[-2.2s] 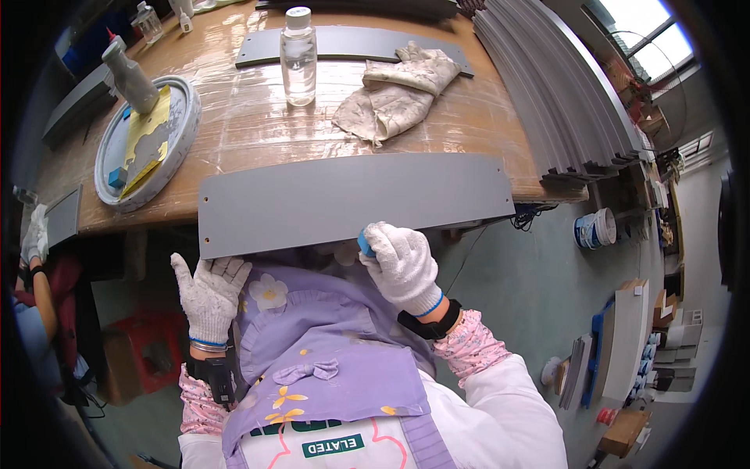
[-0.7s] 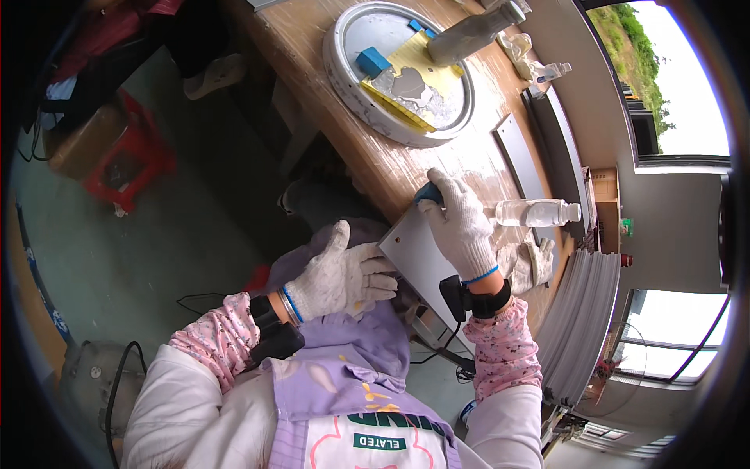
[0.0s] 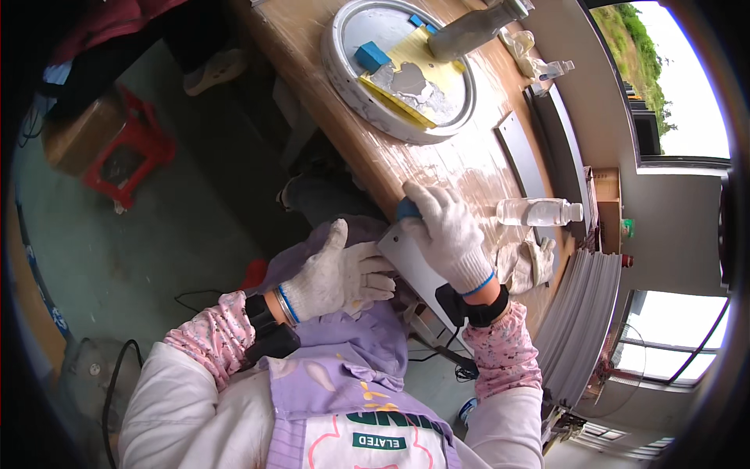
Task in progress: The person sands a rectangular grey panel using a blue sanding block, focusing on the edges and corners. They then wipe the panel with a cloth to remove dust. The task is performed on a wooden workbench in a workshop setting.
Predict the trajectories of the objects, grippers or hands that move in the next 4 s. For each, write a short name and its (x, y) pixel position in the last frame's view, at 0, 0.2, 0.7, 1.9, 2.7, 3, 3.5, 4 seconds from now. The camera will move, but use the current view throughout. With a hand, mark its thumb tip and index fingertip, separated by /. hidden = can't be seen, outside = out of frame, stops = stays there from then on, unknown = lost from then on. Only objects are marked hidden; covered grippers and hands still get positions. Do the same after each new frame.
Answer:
blue sanding block: (407, 210) (473, 185) (464, 212) (450, 119) (449, 112) stops
rectangular grey panel: (431, 270) (436, 266) (431, 269) (420, 262) (443, 278) (438, 275) (419, 305) (591, 386)
left hand: (337, 218)/(392, 254) (353, 231)/(393, 255) (370, 249)/(395, 255) (370, 277)/(383, 255) (441, 289)/(434, 264) (421, 216)/(422, 221) (576, 136)/(549, 167) (544, 301)/(523, 312)
right hand: (418, 223)/(416, 186) (470, 187)/(480, 168) (461, 218)/(466, 193) (454, 143)/(461, 111) (459, 341)/(448, 321) (519, 380)/(517, 350) (465, 436)/(464, 422) (555, 452)/(553, 446)

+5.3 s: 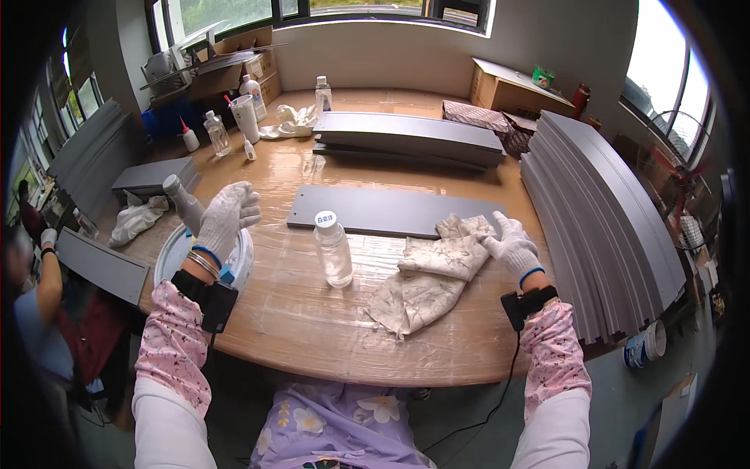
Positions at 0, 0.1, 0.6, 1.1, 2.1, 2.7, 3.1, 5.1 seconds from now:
rectangular grey panel: (396, 211) (396, 211) (385, 216) (384, 218) (398, 184) (405, 359) (404, 359) (368, 357)
stained off-white cloth: (431, 276) (414, 280) (430, 281) (432, 283) (471, 277) (576, 365) (409, 359) (424, 351)
left hand: (235, 187)/(247, 188) (244, 197)/(253, 195) (283, 210)/(277, 210) (282, 219)/(273, 218) (258, 139)/(269, 135) (252, 350)/(262, 347) (269, 362)/(277, 358) (244, 370)/(270, 370)
right hand: (478, 237)/(497, 215) (431, 259)/(445, 221) (476, 234)/(498, 224) (480, 236)/(498, 226) (487, 280)/(486, 265) (591, 356)/(585, 341) (355, 381)/(364, 348) (439, 343)/(447, 317)

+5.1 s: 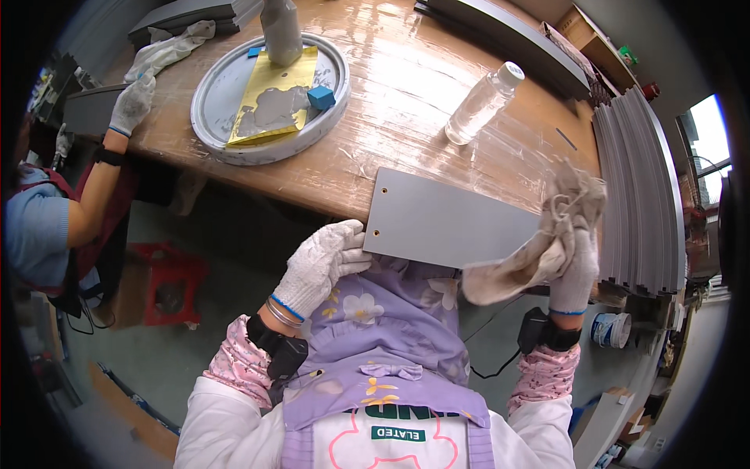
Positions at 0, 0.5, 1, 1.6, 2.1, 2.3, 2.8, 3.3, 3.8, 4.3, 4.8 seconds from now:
stained off-white cloth: (548, 234) (522, 230) (519, 228) stops
left hand: (335, 224)/(358, 227) (366, 245)/(361, 237) (362, 233)/(359, 226) (362, 231)/(356, 225) (360, 237)/(356, 230) (361, 232)/(355, 226) (361, 232)/(355, 226) (349, 207)/(348, 199) (378, 265)/(398, 244) (428, 288)/(433, 233) (437, 313)/(435, 301)
right hand: (560, 231)/(569, 210) (525, 238)/(534, 211) (523, 237)/(535, 211) stops

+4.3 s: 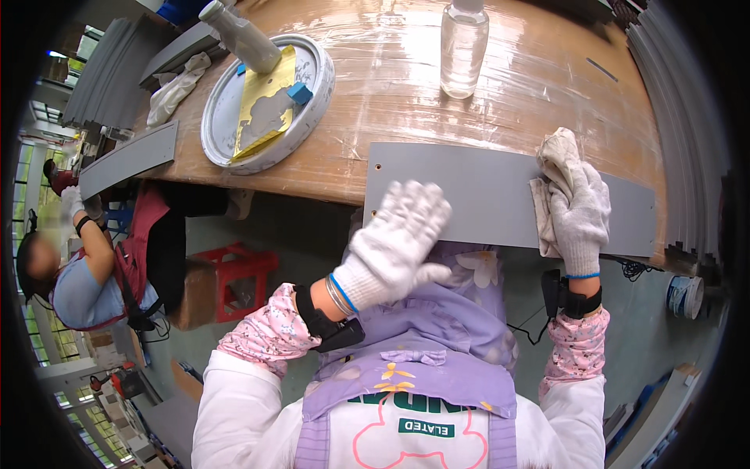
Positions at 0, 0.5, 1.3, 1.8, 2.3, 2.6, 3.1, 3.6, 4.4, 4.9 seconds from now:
clear plastic bottle with white cap: (463, 47) (463, 47) (463, 47) (463, 47) (463, 47) (463, 47) (463, 47) (457, 41) (330, 192) (315, 192)
left hand: (446, 269)/(445, 206) (444, 300)/(447, 285) (396, 172)/(392, 165) (398, 165)/(393, 160) (396, 168)/(392, 165) (396, 166)/(392, 162) (397, 163)/(392, 158) (487, 78)/(450, 21) (310, 211)/(328, 155) (293, 212)/(302, 154)

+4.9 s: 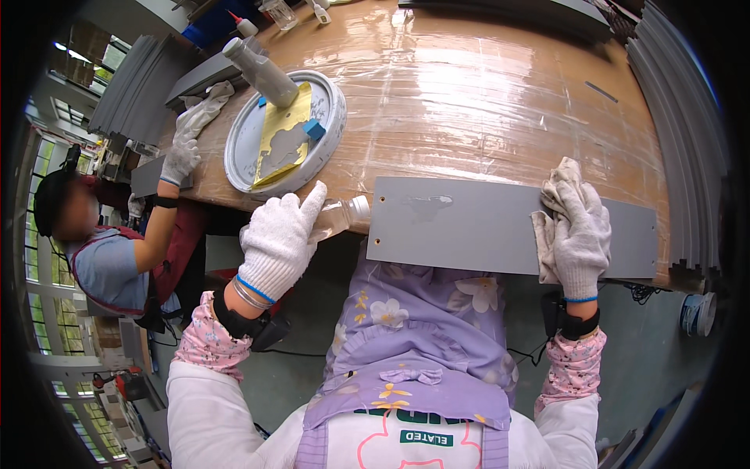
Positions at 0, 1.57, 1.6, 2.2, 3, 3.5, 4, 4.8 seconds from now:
rectangular grey panel: (509, 227) (505, 229) (504, 229) (496, 223) (525, 230) (549, 227) (553, 233) (540, 230)
stained off-white cloth: (557, 213) (431, 213) (419, 216) (463, 205) (448, 223) (551, 245) (632, 256) (625, 270)
clear plastic bottle with white cap: (325, 220) (391, 81) stops
left hand: (306, 238)/(315, 185) (393, 180)/(394, 170) (393, 179)/(394, 169) (392, 179)/(391, 172) (375, 181)/(374, 172) (473, 271)/(486, 207) (468, 270)/(505, 221) (463, 274)/(505, 225)
right hand: (569, 219)/(566, 185) (434, 225)/(413, 204) (417, 225)/(395, 205) (457, 209)/(447, 184) (423, 237)/(421, 219) (541, 248)/(542, 226) (631, 251)/(630, 239) (627, 260)/(624, 253)

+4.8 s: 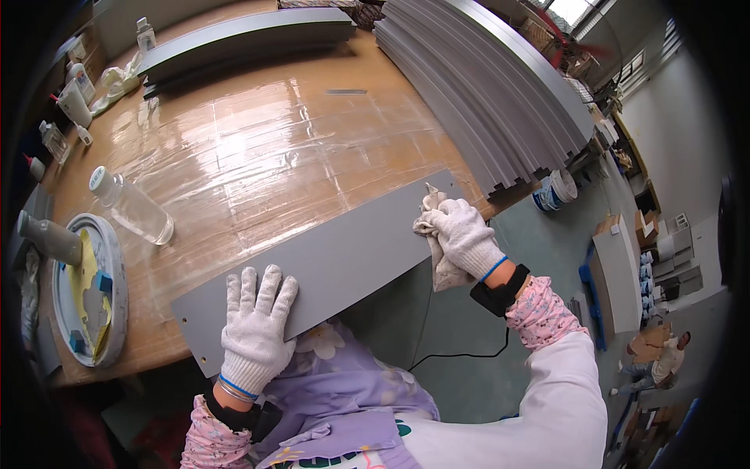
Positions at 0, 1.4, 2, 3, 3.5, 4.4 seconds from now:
rectangular grey panel: (326, 265) (336, 261) hidden (341, 252) stops
stained off-white cloth: (439, 234) (426, 219) (459, 199) (380, 257) (461, 229) (463, 220)
right hand: (436, 225)/(429, 222) (420, 208)/(419, 197) (454, 183)/(452, 175) (384, 280)/(372, 267) (455, 256)/(453, 232) (455, 240)/(453, 231)

